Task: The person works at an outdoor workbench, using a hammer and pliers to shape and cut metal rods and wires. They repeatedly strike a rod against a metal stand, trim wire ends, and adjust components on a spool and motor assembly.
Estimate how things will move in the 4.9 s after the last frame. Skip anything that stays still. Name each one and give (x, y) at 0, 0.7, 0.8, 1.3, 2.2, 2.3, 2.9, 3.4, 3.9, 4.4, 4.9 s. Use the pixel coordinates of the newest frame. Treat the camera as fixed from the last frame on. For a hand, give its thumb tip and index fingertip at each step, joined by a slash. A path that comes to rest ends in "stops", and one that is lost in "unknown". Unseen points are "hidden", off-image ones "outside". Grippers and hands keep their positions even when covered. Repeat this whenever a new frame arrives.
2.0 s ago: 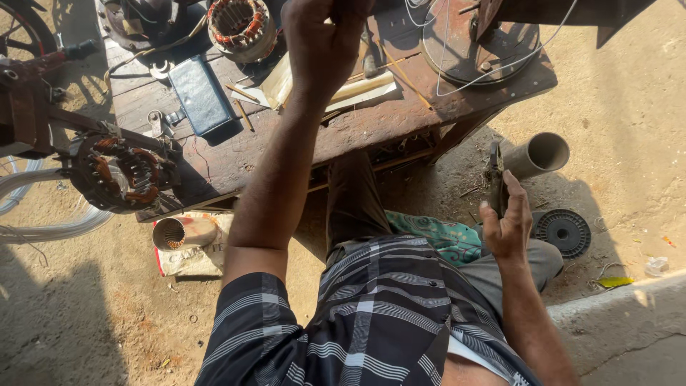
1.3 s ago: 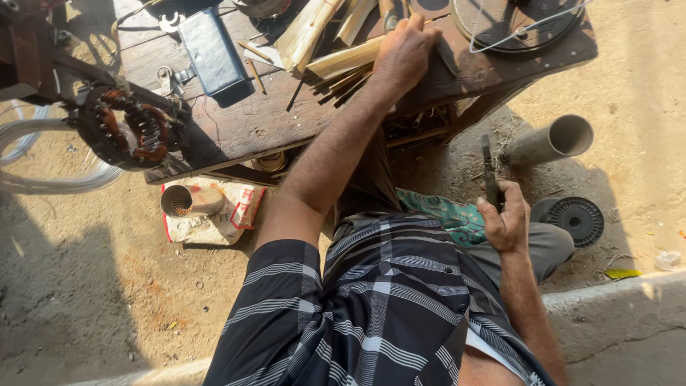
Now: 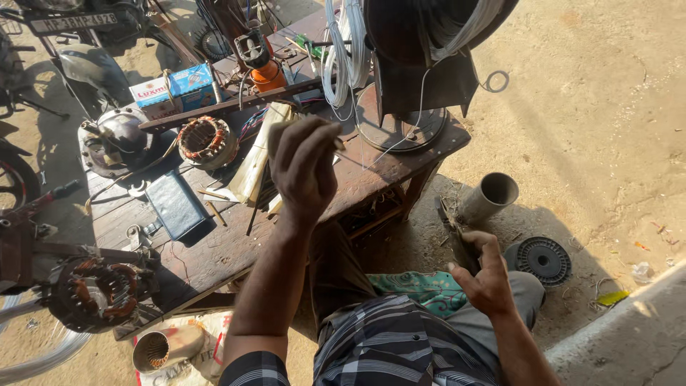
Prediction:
combination pliers: (459, 238) (507, 279) (498, 270) (478, 239) (486, 316) (468, 245) (487, 302) (484, 267) (471, 240) (492, 323) (485, 303)
long thin bamboo stick with frayed end: (337, 143) (428, 143) (429, 141) (423, 131) stops
left hand: (337, 137)/(337, 126) (449, 207)/(454, 189) (447, 206)/(452, 185) (438, 169)/(438, 151) (447, 163)/(441, 145) (446, 163)/(440, 145) (441, 142)/(432, 128) (436, 137)/(430, 127) (442, 137)/(432, 125) (444, 139)/(431, 124) (431, 139)/(428, 127)
right hand: (452, 264)/(464, 238) (467, 260)/(490, 283) (461, 259)/(487, 285) (456, 231)/(464, 241) (449, 253)/(460, 261) (450, 251)/(462, 257) (451, 275)/(480, 276) (451, 272)/(504, 241) (449, 259)/(499, 233) (455, 250)/(502, 229) (462, 249)/(504, 225)

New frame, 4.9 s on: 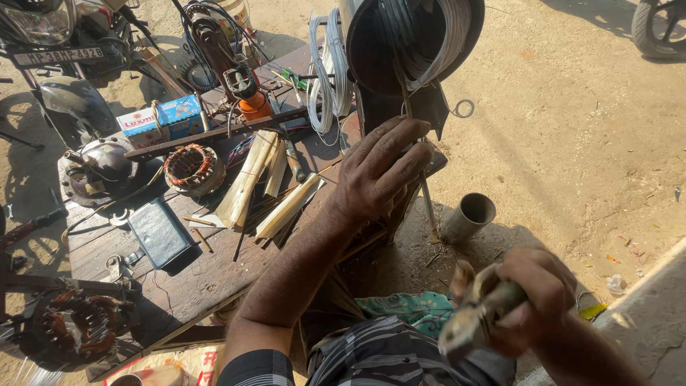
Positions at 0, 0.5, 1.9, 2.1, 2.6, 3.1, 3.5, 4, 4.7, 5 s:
combination pliers: (485, 311) (491, 312) (450, 264) (443, 262) (486, 268) (464, 271) (456, 235) (452, 245) (447, 225) (459, 247)
long thin bamboo stick with frayed end: (417, 155) (413, 193) (294, 132) hidden hidden hidden hidden hidden hidden hidden
dark flat metal rod: hidden hidden hidden (284, 126) (403, 157) (407, 143) (418, 144) (409, 152) (414, 145) (417, 143)
left hand: (426, 159)/(422, 148) (418, 179)/(415, 172) (307, 148)/(304, 149) (300, 132)/(295, 132) (418, 154)/(419, 131) (417, 145)/(418, 121) (430, 144)/(425, 118) (423, 147)/(420, 128) (423, 141)/(424, 124) (425, 137)/(426, 120)
right hand: (458, 261)/(495, 236) (451, 281)/(476, 288) (442, 270)/(454, 259) (440, 273)/(447, 258) (455, 272)/(483, 271) (440, 263)/(462, 284) (434, 232)/(455, 228) (438, 238)/(450, 228) (438, 228)/(466, 217) (434, 239)/(457, 227)

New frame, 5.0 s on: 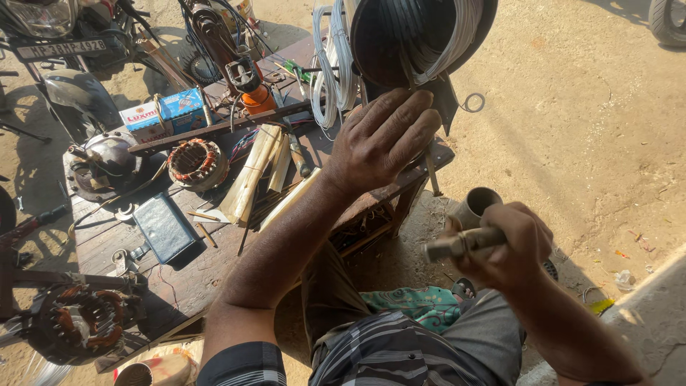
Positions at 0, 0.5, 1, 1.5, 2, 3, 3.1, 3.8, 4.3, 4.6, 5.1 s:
combination pliers: (466, 242) (463, 216) (452, 198) (449, 185) (457, 219) (367, 172) (366, 172) (376, 175) stops
dark flat metal rod: (423, 134) (419, 126) (419, 123) (418, 120) (421, 121) (256, 189) (241, 193) (276, 117) (265, 84) (252, 72) (278, 79)
cylindrical motor with white windings on swivel stand: (413, 64) (413, 64) (413, 64) (413, 64) (413, 64) (413, 64) (413, 64) (415, 63) (419, 59) (422, 42) (401, 29)
left hand: (431, 128)/(433, 110) (428, 121)/(430, 106) (431, 120)/(431, 104) (427, 120)/(428, 102) (422, 115)/(430, 99) (266, 194)/(266, 185) (254, 195)/(254, 187) (293, 123)/(298, 129) (285, 90)/(287, 94) (278, 84)/(280, 89) (309, 94)/(288, 74)
right hand: (439, 233)/(464, 222) (447, 214)/(475, 208) (437, 214)/(446, 204) (435, 210)/(451, 198) (436, 205)/(443, 202) (368, 192)/(369, 173) (367, 186)/(374, 172) (449, 91)/(447, 82) (452, 93)/(454, 78) (502, 60)/(502, 73) (574, 123)/(574, 125)

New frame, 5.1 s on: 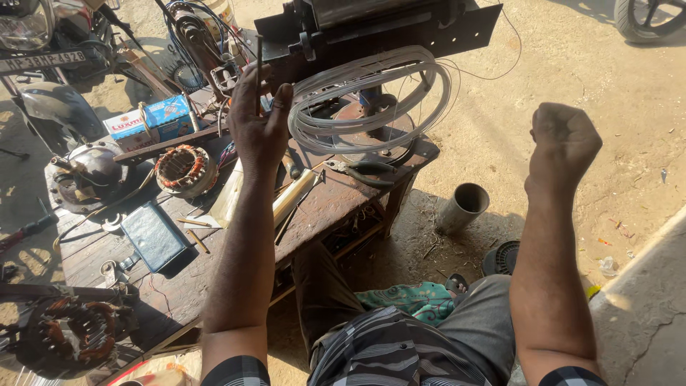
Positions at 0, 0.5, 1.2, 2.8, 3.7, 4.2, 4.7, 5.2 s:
long thin bamboo stick with frayed end: (298, 209) (298, 209) (298, 209) (298, 209) (298, 209) (298, 209) (305, 166) (307, 168)
dark flat metal rod: (258, 77) (278, 83) (370, 142) hidden hidden hidden hidden hidden
cylindrical motor with white windings on swivel stand: (375, 27) (363, 26) (377, 50) stops
left hand: (289, 91)/(269, 72) (290, 90)/(283, 80) (386, 136)/(385, 119) outside (331, 45)/(310, 22) (298, 153)/(292, 152) (314, 166)/(314, 169) (319, 168)/(315, 168)
right hand: (540, 110)/(541, 113) (522, 155)/(524, 156) (452, 92)/(455, 85) (357, 59)/(356, 23) (352, 70)/(354, 41) (366, 163)/(365, 158) (352, 195)/(351, 185) (340, 206)/(342, 194)

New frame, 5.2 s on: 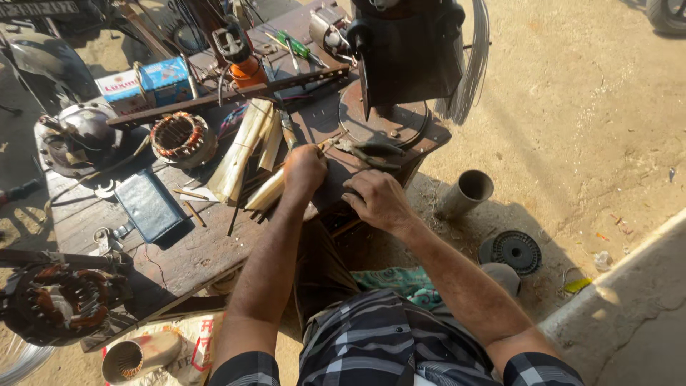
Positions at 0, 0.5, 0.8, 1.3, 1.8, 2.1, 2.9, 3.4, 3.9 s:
long thin bamboo stick with frayed end: (313, 153) (308, 152) (319, 146) (285, 101) (320, 175) (323, 173) (302, 152) (314, 169) (319, 173)
short thin bamboo stick: hidden hidden hidden hidden (367, 162) (368, 165) (398, 10) outside hidden
left hand: (325, 154)/(320, 154) (321, 149)/(315, 145) (320, 146)/(320, 147) (290, 98)/(287, 103) (362, 162)/(367, 162) (364, 162)/(364, 157) (331, 152)/(331, 146) (328, 173)/(319, 161) (329, 176)/(324, 170)
right hand: (344, 196)/(347, 184) (437, 295)/(445, 283) (512, 367)/(514, 385) (392, 225)/(394, 208) (369, 185)/(371, 169) (372, 177)/(380, 165) (405, 13)/(404, 10) outside outside

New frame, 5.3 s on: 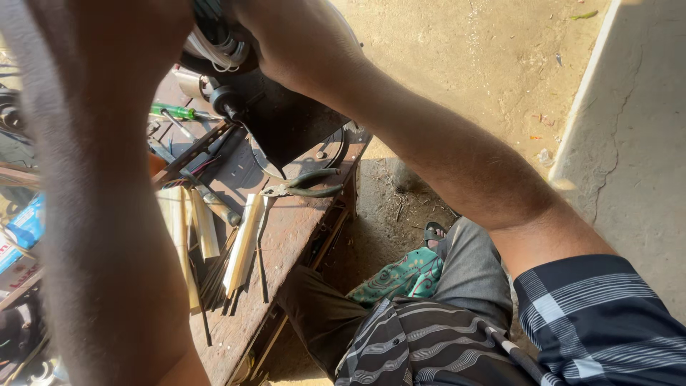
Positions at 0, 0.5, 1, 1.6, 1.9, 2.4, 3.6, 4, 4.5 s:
combination pliers: (303, 187) (303, 187) (303, 187) (306, 191) (307, 193) (346, 198) (317, 137) (312, 141) (308, 130)
dark flat metal rod: hidden hidden hidden (315, 165) (293, 111) (290, 117) (277, 104) (280, 111) (284, 101)

